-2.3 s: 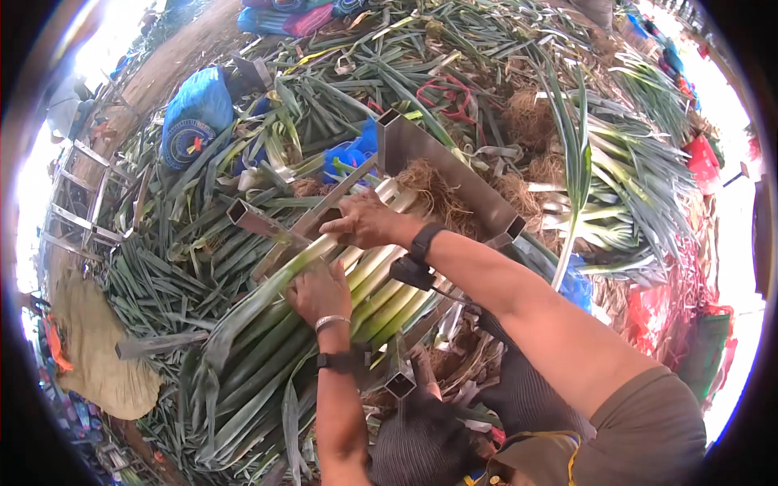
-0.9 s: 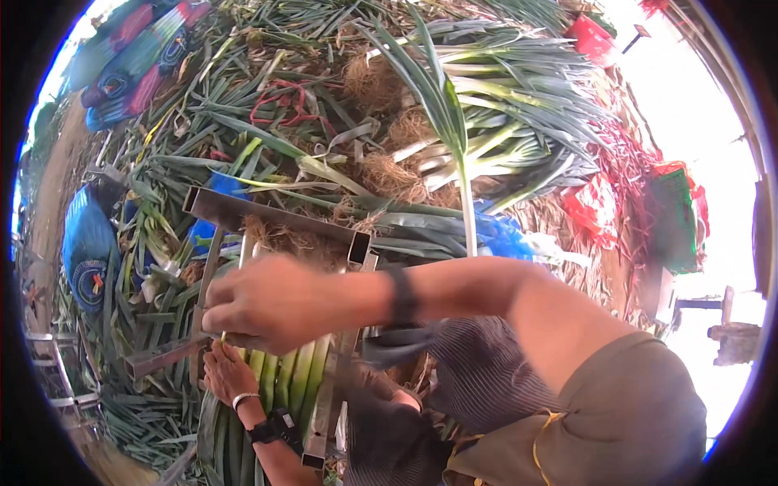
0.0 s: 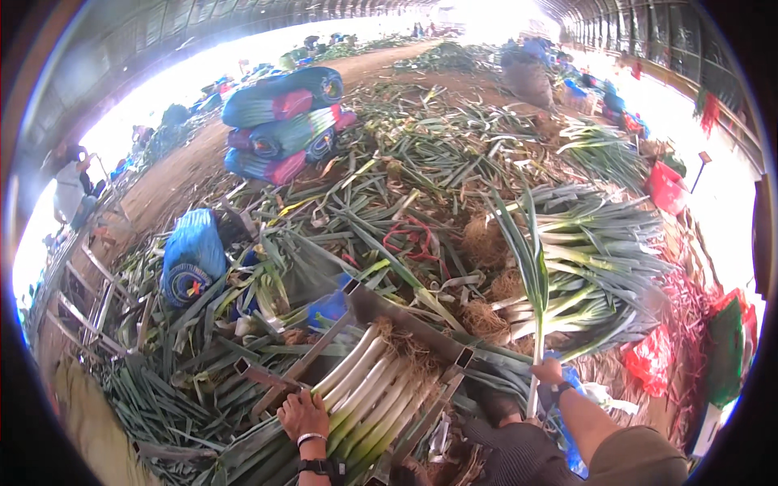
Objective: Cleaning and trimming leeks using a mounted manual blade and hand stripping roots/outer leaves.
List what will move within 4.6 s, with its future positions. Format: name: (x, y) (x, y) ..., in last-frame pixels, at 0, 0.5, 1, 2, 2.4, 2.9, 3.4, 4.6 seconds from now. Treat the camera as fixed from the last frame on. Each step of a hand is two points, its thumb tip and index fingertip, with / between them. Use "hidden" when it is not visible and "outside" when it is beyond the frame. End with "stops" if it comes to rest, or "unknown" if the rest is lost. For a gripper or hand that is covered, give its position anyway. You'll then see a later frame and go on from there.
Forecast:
long leek with roots: (540, 328) (465, 256) (248, 422) (285, 392) (287, 400) (296, 389) stops
left hand: (317, 398)/(306, 399) (310, 401)/(300, 400) (302, 407)/(289, 402) (305, 405)/(291, 401) (288, 406)/(280, 402) (291, 400)/(277, 388) (288, 404)/(276, 393) (270, 417)/(259, 399)
right hand: (530, 375)/(537, 369) (468, 302)/(455, 288) (294, 415)/(266, 393) (305, 382)/(291, 377) (305, 391)/(300, 376) (315, 393)/(297, 382) (521, 308)/(523, 307) (510, 295)/(510, 303)

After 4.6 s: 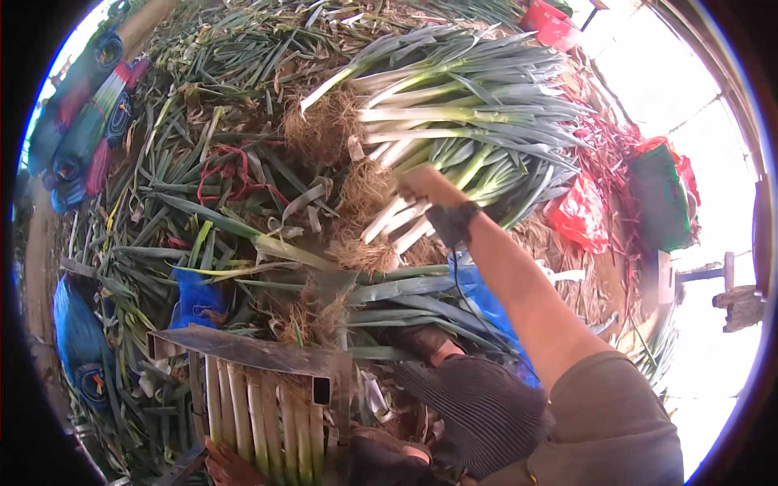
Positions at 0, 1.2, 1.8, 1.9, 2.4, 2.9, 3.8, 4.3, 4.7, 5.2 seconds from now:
leek with long green leaves: (459, 115) (453, 128) (371, 57) (365, 51) hidden (213, 468) (213, 448) (209, 449) (214, 434) (217, 434)
left hand: (230, 447)/(208, 439) (235, 457)/(214, 445) (227, 444)/(209, 436) (228, 439)/(209, 432) (236, 433)/(219, 432) (247, 430)/(230, 426) (248, 437)/(229, 437) stops
right hand: (399, 178)/(402, 188) (431, 120)/(426, 124) (411, 77)/(381, 73) (405, 67)/(373, 62) (147, 474)/(104, 446) (221, 416)/(206, 424) (224, 404)/(210, 404) (221, 415)/(207, 420) (225, 398)/(213, 401) (225, 409)/(218, 396)

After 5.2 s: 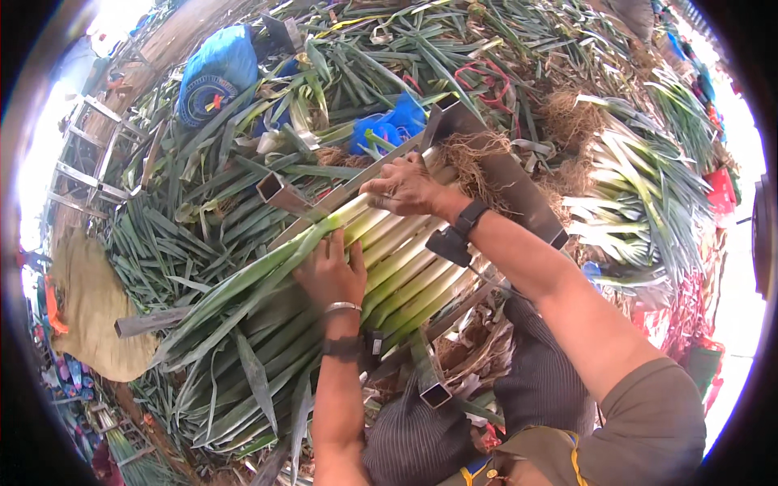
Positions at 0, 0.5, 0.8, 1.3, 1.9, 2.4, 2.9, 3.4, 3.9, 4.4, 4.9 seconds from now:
leek with long green leaves: (344, 214) (342, 216) (336, 221) (333, 226) (327, 227) (335, 226) stops
left hand: (352, 245)/(338, 231) (348, 248)/(337, 237) (342, 250)/(335, 246) (291, 239)/(282, 246) (282, 239)/(272, 246) (276, 239)/(269, 243) (282, 363)/(246, 293) (190, 377)/(185, 368) (231, 290)/(228, 290) (219, 284)/(215, 294) (219, 295)/(207, 312)
right hand: (369, 205)/(365, 194) (368, 203)/(368, 194) (366, 206)/(365, 196) (361, 204)/(368, 200) (359, 200)/(363, 182) (380, 200)/(381, 165) (380, 198)/(383, 165) (386, 197)/(391, 166) (388, 199)/(393, 169) (386, 199)/(391, 169) (393, 194)/(397, 166)

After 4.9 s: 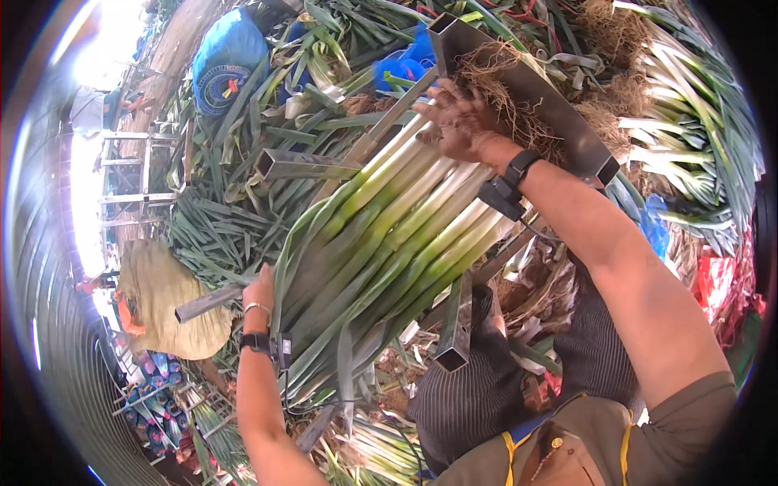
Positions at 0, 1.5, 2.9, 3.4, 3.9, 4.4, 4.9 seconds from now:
small bunch of leeks: hidden (649, 151) (649, 151) (665, 174) (676, 191) (676, 199) (714, 136)
left hand: (273, 264)/(266, 282) (289, 311)/(288, 301) (597, 150)/(599, 125) (650, 168)/(636, 156) (675, 230)/(648, 200) (660, 256)/(666, 216) unknown
right hand: (422, 134)/(422, 103) (395, 145)/(393, 109) (630, 160)/(622, 155) (654, 180)/(644, 180) (671, 210)/(650, 195) (703, 212)/(673, 194) unknown

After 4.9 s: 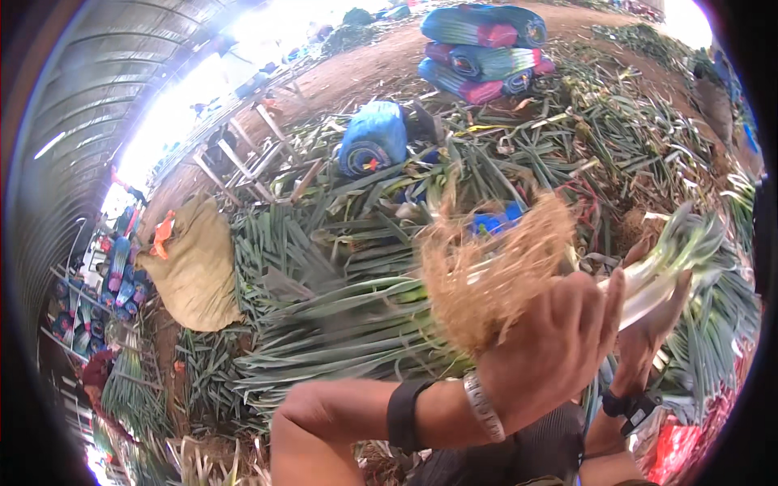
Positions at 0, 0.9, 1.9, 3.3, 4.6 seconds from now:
small bunch of leeks: (650, 282) (448, 311) (450, 300) (444, 306) (444, 306)
left hand: (587, 326)/(610, 270) (440, 375)/(428, 340) (414, 332)/(422, 290) (411, 340)/(414, 294) (401, 342)/(390, 299)
right hand: (683, 275)/(661, 239) (479, 318)/(458, 293) (532, 271)/(527, 247) (601, 283)/(599, 273) (687, 294)/(679, 295)

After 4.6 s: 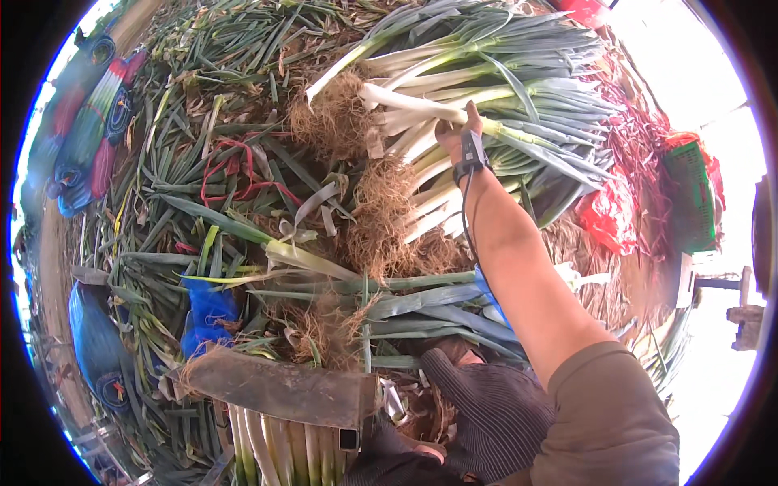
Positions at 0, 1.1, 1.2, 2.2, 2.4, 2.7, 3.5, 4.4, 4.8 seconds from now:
thick leek with roots: (472, 120) (381, 293) (374, 362) hidden hidden (161, 485) (176, 484) hidden outside
outer leek leaf: hidden hidden hidden (188, 481) (334, 257) (499, 72) (228, 478) stops
left hand: outside outside/(240, 485) outside/(227, 483) unknown
right hand: (469, 101)/(457, 110) (371, 161)/(352, 122) (357, 184)/(331, 130) (184, 424)/(169, 392) (305, 227)/(232, 202) (493, 35)/(455, 27) (211, 405)/(170, 398) (247, 432)/(225, 440) (234, 424)/(216, 433)

